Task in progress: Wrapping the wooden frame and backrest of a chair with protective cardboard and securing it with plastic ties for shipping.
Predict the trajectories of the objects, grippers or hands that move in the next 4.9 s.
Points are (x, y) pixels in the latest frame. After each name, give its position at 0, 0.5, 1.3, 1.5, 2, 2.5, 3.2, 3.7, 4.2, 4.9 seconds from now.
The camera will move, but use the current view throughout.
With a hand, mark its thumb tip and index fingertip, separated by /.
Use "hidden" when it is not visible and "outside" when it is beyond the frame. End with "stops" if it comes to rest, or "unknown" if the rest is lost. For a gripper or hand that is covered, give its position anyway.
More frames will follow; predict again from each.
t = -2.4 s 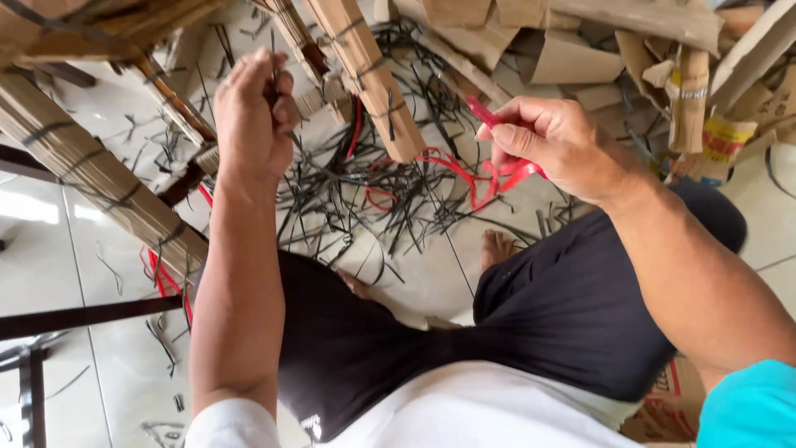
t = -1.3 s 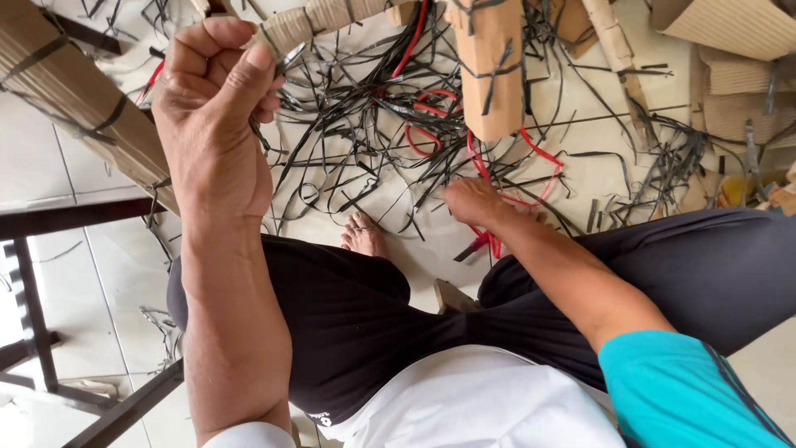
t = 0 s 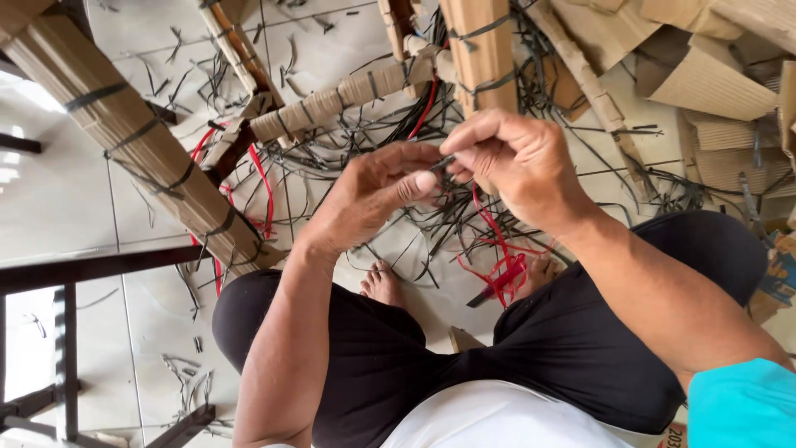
long black plastic tie strip: (442, 163) (484, 162) (540, 51) (541, 35) (553, 46) (482, 122) (486, 142) (514, 128) (451, 92) (505, 63)
left hand: (433, 178)/(440, 157) (450, 166)/(449, 180) (263, 103)/(284, 132) (271, 110)/(296, 107) (347, 132)/(350, 76) (403, 142)/(394, 141) (455, 166)/(453, 167) (419, 180)/(425, 166) (261, 104)/(260, 95) (180, 115)/(172, 106)
right hand: (455, 152)/(448, 149) (520, 131)/(509, 109) outside outside outside (537, 114)/(536, 78) (522, 115)/(512, 149) (624, 71)/(603, 95) (641, 99)/(636, 112) outside

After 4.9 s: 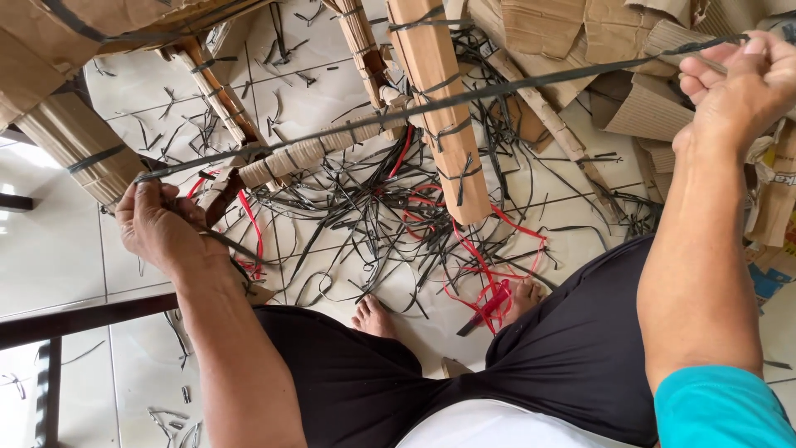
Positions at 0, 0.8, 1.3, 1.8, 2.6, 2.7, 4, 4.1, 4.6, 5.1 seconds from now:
long black plastic tie strip: (442, 103) (444, 202) (443, 183) (431, 195) (431, 201) (431, 201) (440, 203) stops
left hand: (149, 184)/(140, 176) (443, 217)/(453, 217) (434, 199)/(429, 204) (421, 205)/(428, 205) (424, 198)/(427, 203) (426, 202)/(425, 204) (443, 205)/(444, 210) (440, 205)/(443, 208) (445, 211)/(444, 209) (439, 214)/(444, 215)
right hand: (761, 43)/(756, 29) (453, 179)/(463, 202) (483, 157)/(471, 174) (443, 205)/(436, 207) (444, 199)/(439, 203) (443, 199)/(438, 203) (454, 205)/(442, 195) (455, 202)/(441, 193) (450, 193)/(451, 195) (448, 195)/(451, 200)

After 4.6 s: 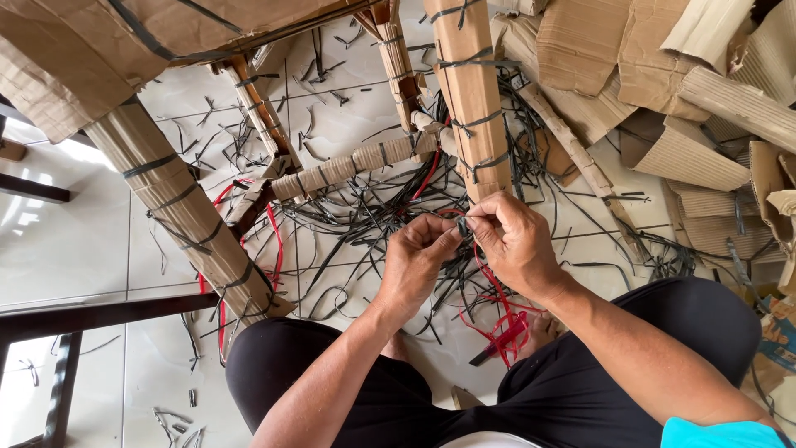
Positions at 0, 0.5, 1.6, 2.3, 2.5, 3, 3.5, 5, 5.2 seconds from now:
long black plastic tie strip: (463, 227) (459, 228) (450, 229) (470, 211) (425, 252) (433, 240) (435, 217) (443, 229) (443, 227)
left hand: (461, 232)/(461, 230) (456, 234)/(460, 236) (444, 235)/(442, 244) (439, 251)/(445, 253) (435, 226)/(433, 229) (424, 209)/(424, 209) (444, 232)/(438, 237) (438, 233)/(440, 240) (438, 232)/(441, 237)
right hand: (469, 215)/(469, 217) (466, 217)/(469, 221) (462, 230)/(467, 236) (505, 183)/(500, 194) (484, 194)/(485, 163) (440, 254)/(433, 251) (445, 246)/(449, 241) (456, 229)/(449, 225) (460, 228)/(452, 224)

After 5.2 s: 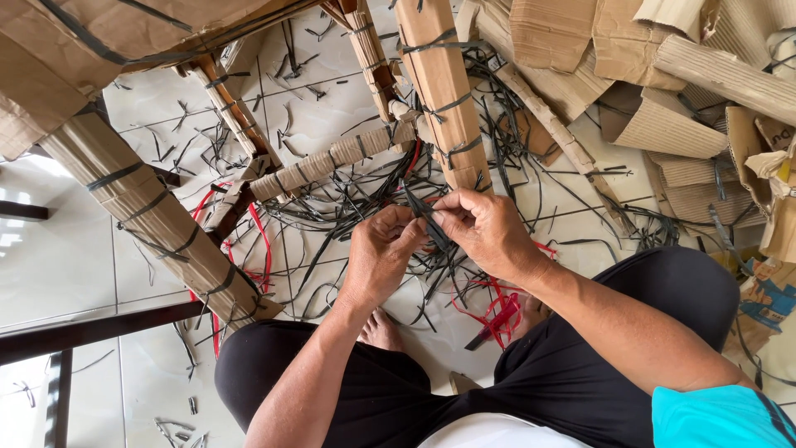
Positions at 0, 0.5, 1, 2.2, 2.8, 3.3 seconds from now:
long black plastic tie strip: (425, 218) (424, 209) (423, 210) (493, 169) (503, 147) (482, 140)
left hand: (421, 224)/(425, 228) (396, 209)/(399, 212) (384, 195)/(384, 190) (403, 230)/(408, 221) (371, 209)/(376, 189) (361, 178)/(353, 183)
right hand: (442, 217)/(434, 214) (453, 201)/(444, 204) (459, 192)/(451, 204) (602, 98)/(576, 115) (658, 70)/(639, 82) (629, 73)/(618, 90)

